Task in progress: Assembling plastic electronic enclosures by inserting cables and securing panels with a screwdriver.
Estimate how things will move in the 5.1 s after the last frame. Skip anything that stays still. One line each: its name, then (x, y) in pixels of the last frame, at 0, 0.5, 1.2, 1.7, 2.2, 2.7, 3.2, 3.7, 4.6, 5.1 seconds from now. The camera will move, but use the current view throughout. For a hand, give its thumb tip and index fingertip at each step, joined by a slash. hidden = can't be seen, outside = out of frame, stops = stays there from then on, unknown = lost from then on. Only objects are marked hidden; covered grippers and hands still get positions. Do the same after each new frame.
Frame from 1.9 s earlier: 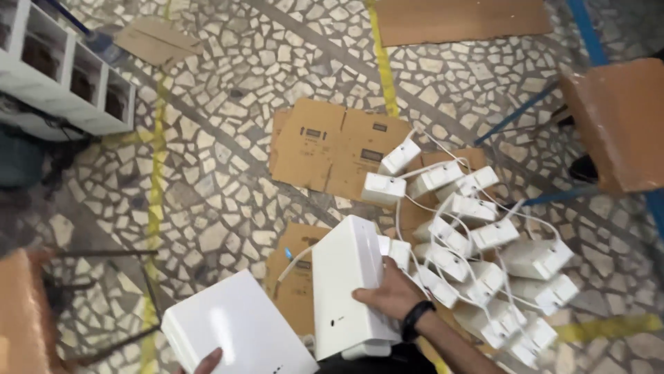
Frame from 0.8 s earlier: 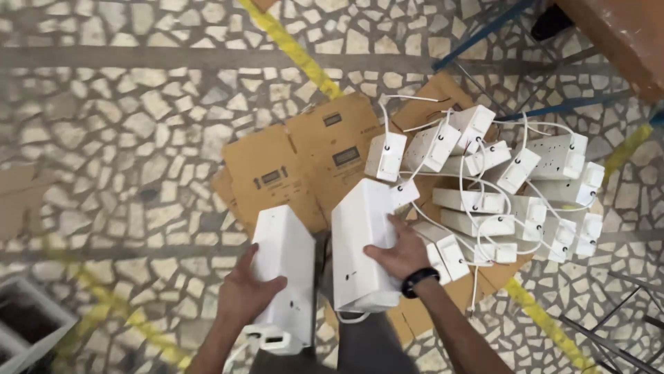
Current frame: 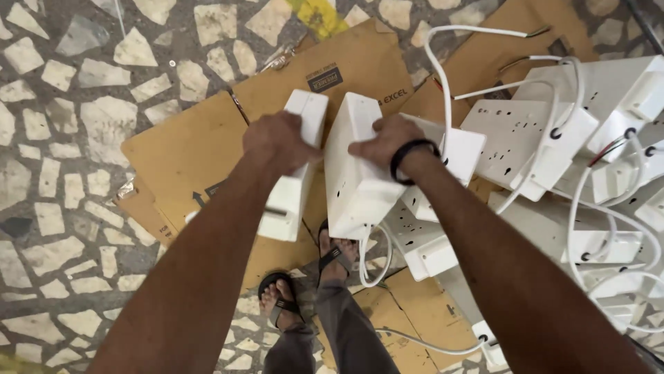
white enclosure with cable: (293, 166) (305, 115) outside outside outside hidden hidden hidden hidden hidden
white enclosure with cable: (358, 166) (362, 101) hidden hidden hidden hidden hidden hidden hidden hidden
left hand: (319, 161)/(297, 139) (324, 95)/(293, 82) (198, 293)/(131, 289) unknown
right hand: (353, 155)/(380, 129) (354, 114)/(373, 91) (364, 327)/(406, 300) outside outside outside outside outside outside outside

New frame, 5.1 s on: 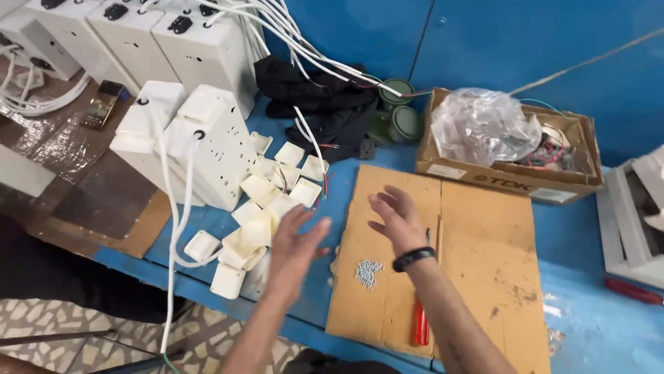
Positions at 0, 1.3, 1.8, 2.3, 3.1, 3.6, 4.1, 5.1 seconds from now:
white enclosure with black terminal block and cable: (205, 57) (179, 54) (169, 54) (163, 58) (344, 46) (493, 175) (526, 281) (508, 277)
left hand: (323, 225)/(302, 206) (180, 101)/(156, 72) (181, 98)/(156, 68) (182, 100)/(158, 70) (180, 91)/(153, 59) (354, 144)/(371, 143) (379, 220)/(409, 226) outside
right hand: (376, 199)/(386, 187) (174, 45)/(169, 7) (149, 49)/(158, 10) (156, 58)/(165, 22) (342, 31)/(369, 27) (571, 272)/(554, 233) (572, 330)/(580, 326) (534, 349)/(591, 319)

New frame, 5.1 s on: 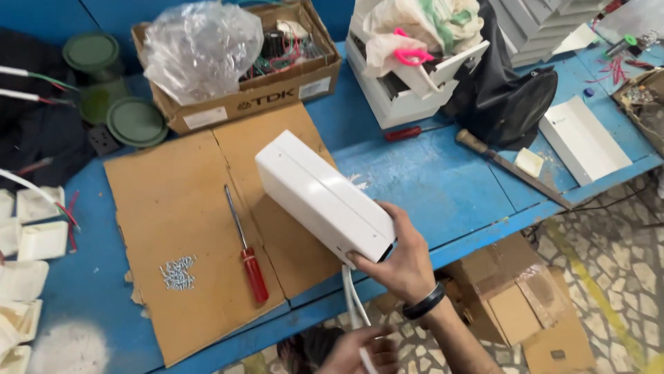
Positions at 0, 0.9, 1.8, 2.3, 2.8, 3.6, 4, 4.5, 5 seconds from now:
white enclosure with black terminal block and cable: (325, 199) (310, 193) (282, 177) (288, 154) (292, 179) (292, 171) (260, 180) (246, 184) (288, 185)
left hand: (383, 326)/(393, 333) (338, 270)/(326, 255) (301, 198)/(231, 140) (261, 139)/(232, 108) (261, 161)/(219, 135) (218, 130)/(228, 120) (166, 131)/(189, 117) (141, 139)/(167, 125) (199, 143)/(217, 135)
right hand: (352, 257)/(379, 203) (351, 233)/(380, 185) (303, 203)/(310, 144) (277, 159)/(286, 70) (302, 191)/(291, 118) (424, 161)/(425, 157) (419, 148)/(411, 139) (401, 170)/(386, 172) (514, 122)/(500, 124)

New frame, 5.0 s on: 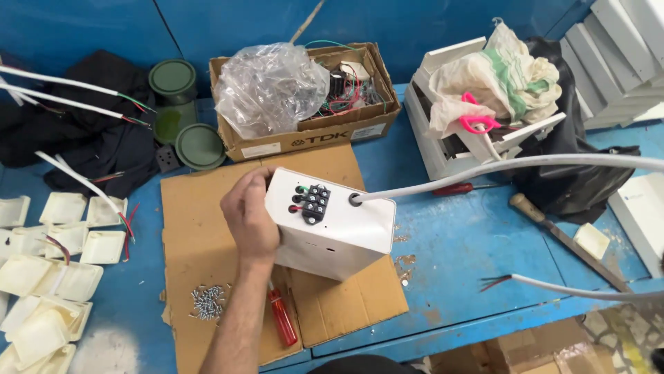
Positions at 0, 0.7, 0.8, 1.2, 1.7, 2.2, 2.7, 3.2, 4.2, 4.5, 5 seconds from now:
white enclosure with black terminal block and cable: (330, 223) (321, 235) (319, 233) (319, 236) (315, 236) (321, 229) stops
long red-handled screwdriver: (278, 306) (278, 306) (278, 306) (278, 306) (271, 310) (304, 357) (328, 290) (284, 352) outside (223, 349) (239, 335)
small square white plastic cover: (41, 338) (41, 338) (41, 338) (41, 338) (41, 338) (41, 338) (38, 319) (128, 301) (209, 305) (214, 293) (224, 316)
left hand: (255, 179)/(273, 171) (180, 236)/(193, 226) (174, 273)/(182, 268) (256, 321)/(246, 314) (283, 315)/(265, 309) (298, 335)/(301, 303) (61, 342)/(46, 331) (105, 320)/(100, 316) (181, 320)/(186, 311) (188, 319)/(181, 316) (197, 321)/(186, 312)
right hand: (603, 220)/(583, 216) (339, 239)/(345, 205) (339, 235)/(345, 204) (339, 231)/(344, 204) (350, 244)/(365, 206) (319, 363)/(300, 339) (347, 277)/(350, 253) (303, 314)/(305, 309) (216, 312)/(224, 315) (218, 303)/(227, 307) (228, 324)/(243, 317)

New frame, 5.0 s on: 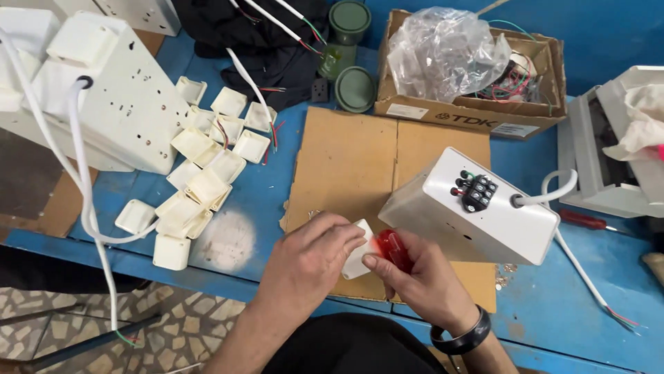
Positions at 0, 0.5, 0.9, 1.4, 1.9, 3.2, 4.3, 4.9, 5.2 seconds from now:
long red-handled screwdriver: (405, 270) (405, 272) (417, 275) (415, 278) (416, 280) (456, 316) (583, 342) (604, 331) (606, 331)
small square white plastic cover: (359, 251) (358, 259) (367, 246) (368, 247) (369, 246) (402, 280) (496, 320) (518, 313) (491, 265)
left hand: (357, 244)/(355, 233) (361, 240)/(352, 230) (305, 226)/(304, 222) (314, 254)/(316, 250) (329, 256)/(330, 253) (400, 322)/(404, 252) outside/(515, 282) (548, 363)/(525, 277) (525, 312)/(506, 226)
right hand: (369, 259)/(374, 259) (373, 260)/(377, 265) (388, 251)/(386, 258) (389, 248)/(388, 256) (389, 249)/(386, 255) (432, 282)/(419, 289) (545, 315)/(513, 295) (564, 320)/(537, 288) (563, 315)/(539, 288)

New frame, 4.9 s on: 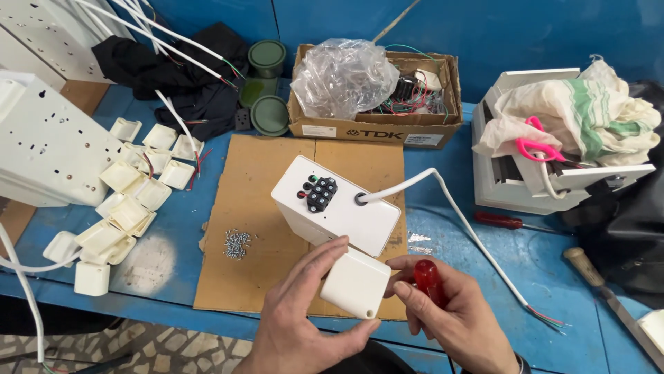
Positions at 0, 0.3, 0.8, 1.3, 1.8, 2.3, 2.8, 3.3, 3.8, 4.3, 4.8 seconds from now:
white enclosure with black terminal block and cable: (334, 208) (334, 208) (346, 222) (354, 220) (357, 216) (355, 212) (343, 220) (335, 225) stops
long red-handled screwdriver: (434, 293) (439, 293) (439, 287) (443, 289) (470, 199) (390, 170) (355, 105) (389, 104) (387, 109) (375, 116) (373, 130)
small square white plastic cover: (355, 283) (329, 241) (323, 194) (323, 192) (320, 194) (313, 187) (314, 183) (308, 185) (311, 190) (314, 187) (311, 192)
left hand: (369, 323)/(341, 245) (348, 278)/(309, 198) (336, 221)/(308, 153) (339, 221)/(310, 154) (336, 221)/(304, 155) (328, 216)/(295, 148) (319, 211)/(310, 163) (315, 211)/(305, 163) (314, 221)/(315, 168) (311, 214)/(319, 172) (305, 221)/(315, 178)
right hand: (401, 286)/(392, 263) (403, 282)/(397, 264) (404, 276)/(400, 262) (426, 258)/(413, 247) (556, 134)/(511, 177) (492, 91)/(458, 161) outside/(378, 50) outside/(422, 33) (476, 11)/(411, 35) (403, 36)/(412, 23) (372, 66)/(420, 33)

